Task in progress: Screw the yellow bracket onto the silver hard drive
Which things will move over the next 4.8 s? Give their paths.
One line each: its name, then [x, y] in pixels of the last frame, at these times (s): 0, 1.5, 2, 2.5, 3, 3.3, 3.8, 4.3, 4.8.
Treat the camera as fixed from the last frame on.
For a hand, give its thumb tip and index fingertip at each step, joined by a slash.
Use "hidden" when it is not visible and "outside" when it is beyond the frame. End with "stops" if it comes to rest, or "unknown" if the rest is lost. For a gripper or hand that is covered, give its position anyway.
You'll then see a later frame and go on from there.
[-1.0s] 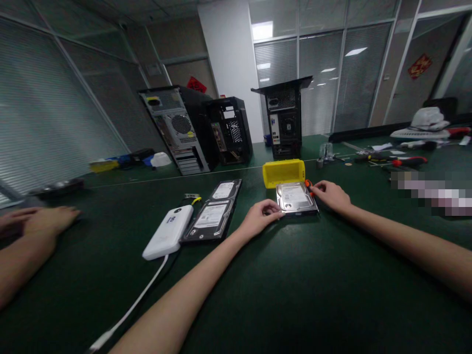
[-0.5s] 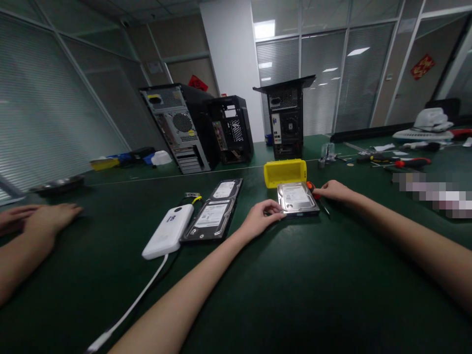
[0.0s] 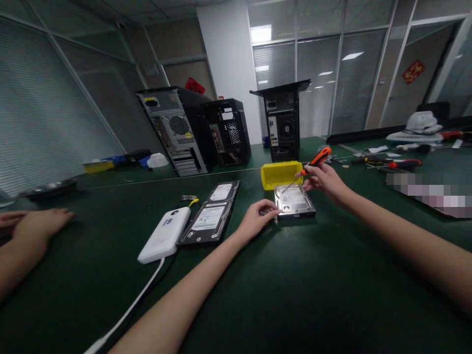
orange and black screwdriver: [307, 168] [296, 181] [295, 180] [291, 180] [292, 180] [292, 180] [292, 180] [294, 179] [296, 179]
left hand: [280, 211]/[279, 211] [281, 213]/[274, 199] [282, 214]/[275, 200] [282, 214]/[276, 201] [283, 217]/[278, 202] [283, 217]/[277, 201] [282, 216]/[277, 201] [275, 221]/[274, 208] [275, 219]/[277, 219]
right hand: [305, 168]/[307, 168] [291, 185]/[291, 183] [290, 188]/[288, 183] [287, 189]/[285, 183] [287, 187]/[285, 183] [288, 188]/[285, 182] [287, 189]/[283, 183] [290, 187]/[287, 181] [291, 187]/[289, 181]

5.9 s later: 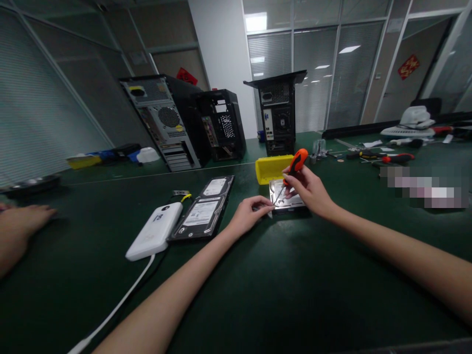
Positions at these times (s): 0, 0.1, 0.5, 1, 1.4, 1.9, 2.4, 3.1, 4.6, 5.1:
orange and black screwdriver: [291, 174] [291, 174] [291, 175] [290, 175] [290, 174] [292, 173] [331, 169] [329, 172] stops
left hand: [274, 207]/[274, 208] [274, 207]/[274, 208] [273, 208]/[274, 208] [274, 210]/[273, 207] [273, 209]/[273, 206] [271, 209]/[273, 207] [282, 198]/[281, 199] [275, 172]/[274, 172] [311, 200]/[310, 194] [317, 192]/[310, 187]
right hand: [286, 179]/[285, 173] [286, 180]/[284, 174] [286, 179]/[285, 173] [285, 181]/[283, 174] [284, 182]/[283, 175] [286, 178]/[285, 172] [328, 164]/[329, 166] [326, 168]/[327, 168] stops

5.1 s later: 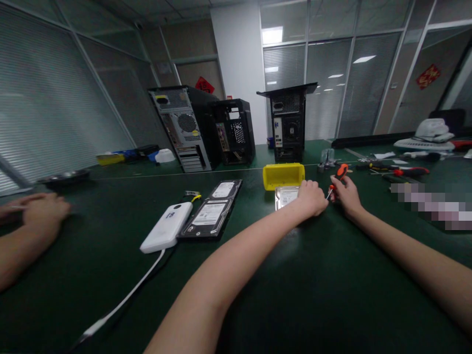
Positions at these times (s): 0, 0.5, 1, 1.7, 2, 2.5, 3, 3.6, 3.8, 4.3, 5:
orange and black screwdriver: [336, 181] [335, 180] [337, 179] [325, 173] [324, 175] [309, 172] [289, 175] [284, 178] stops
left hand: [323, 201]/[317, 195] [294, 196]/[296, 204] [281, 204]/[281, 204] [278, 210]/[279, 211] [277, 210]/[278, 211] [278, 214]/[277, 212] stops
right hand: [331, 178]/[332, 178] [331, 176]/[332, 176] [332, 174]/[335, 175] [320, 172]/[321, 169] [319, 173]/[320, 170] [304, 173]/[306, 165] [283, 182]/[283, 171] [278, 187]/[276, 175] [276, 186]/[275, 176] [274, 184]/[276, 181] [270, 185]/[276, 179]

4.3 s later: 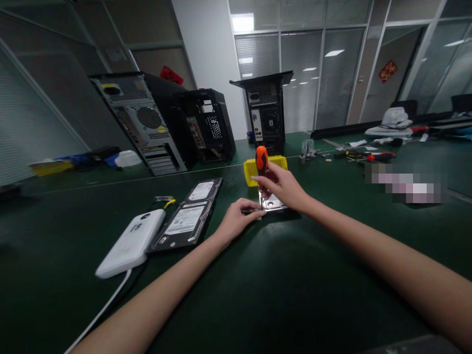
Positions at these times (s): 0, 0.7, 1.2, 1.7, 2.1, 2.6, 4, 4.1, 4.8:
orange and black screwdriver: [262, 171] [266, 171] [258, 169] [254, 160] [256, 169] [254, 170] [259, 171] stops
right hand: [255, 181]/[258, 178] [250, 183]/[258, 177] [247, 182]/[253, 177] [248, 154]/[243, 150] [252, 165]/[247, 163] [251, 167]/[246, 164] [255, 168]/[249, 164] [255, 168]/[248, 165] [251, 172]/[254, 163]

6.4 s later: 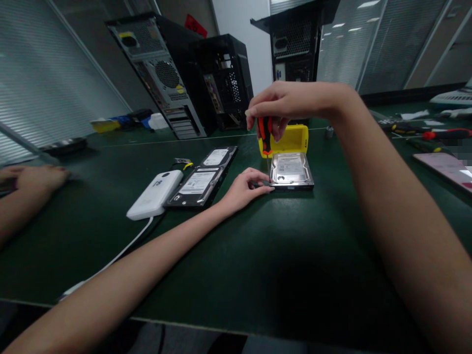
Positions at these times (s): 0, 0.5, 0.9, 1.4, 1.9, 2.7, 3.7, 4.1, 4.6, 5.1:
right hand: [250, 115]/[252, 132] [241, 121]/[249, 133] [256, 130]/[250, 131] [251, 136]/[251, 133] [254, 128]/[245, 130] [252, 135]/[243, 131] [246, 123]/[248, 130] [244, 129]/[249, 129] [252, 110]/[255, 127] [252, 122]/[268, 132]

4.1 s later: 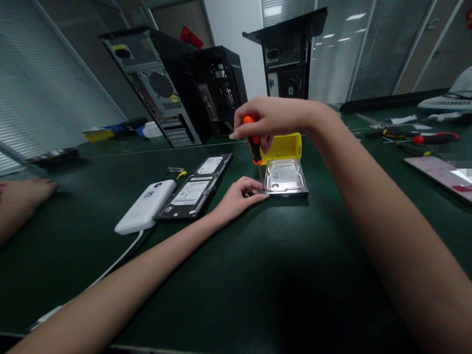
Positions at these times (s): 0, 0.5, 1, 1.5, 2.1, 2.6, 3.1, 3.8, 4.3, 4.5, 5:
right hand: [235, 142]/[241, 141] [243, 123]/[247, 139] [243, 135]/[260, 144] [246, 129]/[251, 140] [229, 132]/[249, 145] [228, 124]/[251, 141] [234, 128]/[246, 142] [235, 133]/[251, 142] [239, 129]/[250, 141] [233, 130]/[247, 144] [229, 132]/[249, 145]

